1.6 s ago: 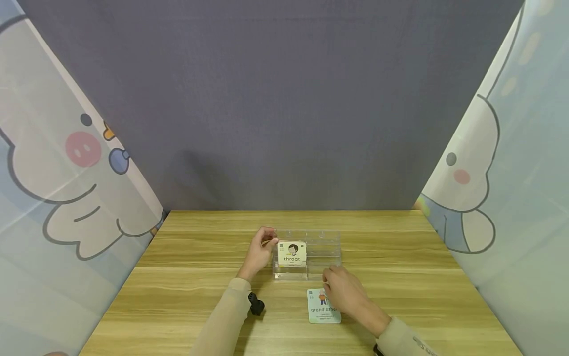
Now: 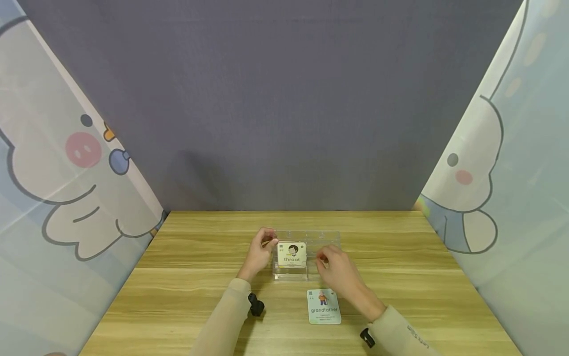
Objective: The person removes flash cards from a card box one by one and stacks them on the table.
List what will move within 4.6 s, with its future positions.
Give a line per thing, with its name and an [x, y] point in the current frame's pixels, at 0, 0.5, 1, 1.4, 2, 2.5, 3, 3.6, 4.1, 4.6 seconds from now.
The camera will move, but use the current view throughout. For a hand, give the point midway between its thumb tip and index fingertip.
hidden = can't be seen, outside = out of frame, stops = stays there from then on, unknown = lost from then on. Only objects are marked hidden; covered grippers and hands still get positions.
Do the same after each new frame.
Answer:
right hand: [316, 266] [315, 264] [313, 259] [311, 257] [307, 254] [303, 252] [300, 251] stops

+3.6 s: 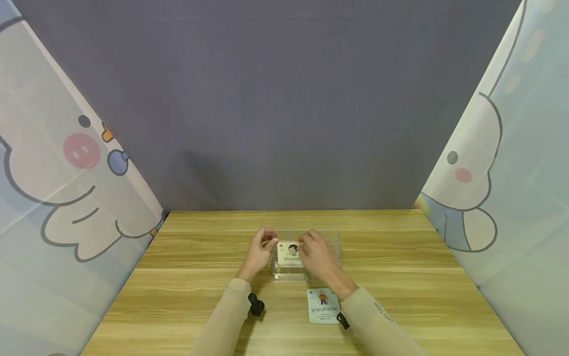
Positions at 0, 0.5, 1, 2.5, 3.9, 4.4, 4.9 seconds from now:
right hand: [297, 250] [297, 251] [297, 251] [299, 247] [304, 238] stops

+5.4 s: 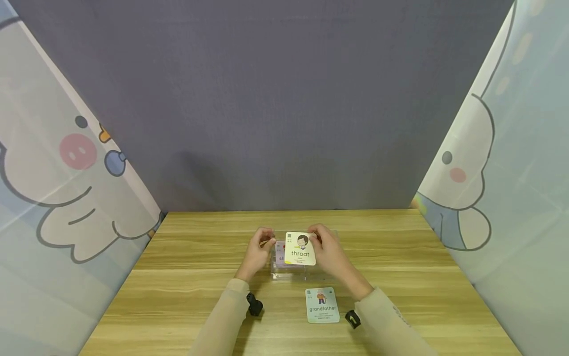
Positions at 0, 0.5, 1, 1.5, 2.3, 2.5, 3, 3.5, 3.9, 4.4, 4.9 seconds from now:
yellow throat flash card: [300, 248] [301, 250] [303, 251] [307, 254] [313, 260] [314, 261] [317, 265] [320, 272] [321, 278] [321, 282] [322, 287]
right hand: [308, 239] [311, 240] [312, 241] [316, 244] [323, 249] [324, 250] [326, 256] [328, 262] [329, 268] [330, 272] [329, 277]

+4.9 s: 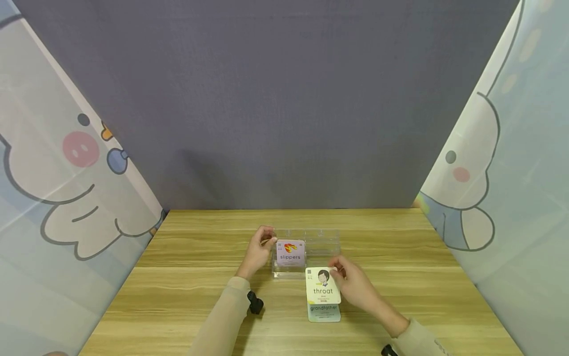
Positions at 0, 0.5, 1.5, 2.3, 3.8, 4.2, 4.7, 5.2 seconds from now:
yellow throat flash card: [323, 286] [323, 290] [325, 294] [324, 300] [322, 303] stops
right hand: [330, 276] [331, 280] [331, 285] [330, 290] [328, 297] [328, 297] [330, 299] [325, 289]

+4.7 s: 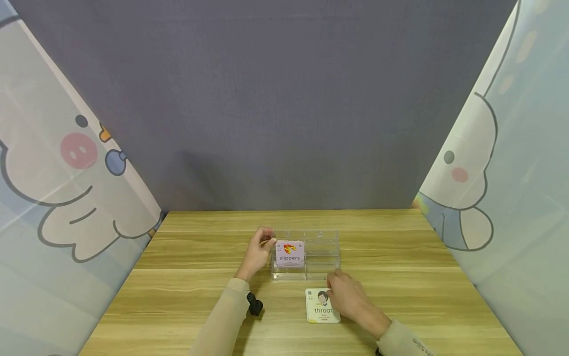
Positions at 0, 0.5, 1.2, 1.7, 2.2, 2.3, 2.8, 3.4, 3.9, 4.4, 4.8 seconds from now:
right hand: [329, 300] [325, 290] [312, 267] [308, 256] [303, 251] [302, 250] [298, 249] stops

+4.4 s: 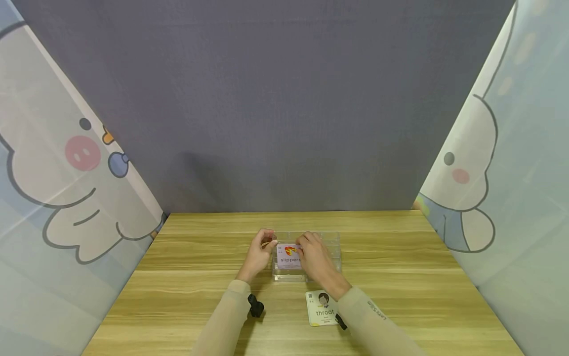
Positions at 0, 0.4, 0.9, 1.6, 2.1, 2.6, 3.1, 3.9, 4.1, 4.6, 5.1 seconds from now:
purple slippers flash card: [291, 256] [291, 257] [291, 255] [291, 254] [292, 252] [294, 251] [295, 252] [297, 253] [297, 252] [300, 253] [303, 254]
right hand: [296, 252] [296, 252] [297, 252] [297, 250] [299, 247] [300, 244] [302, 244] [303, 244] [303, 244] [307, 245] [311, 245]

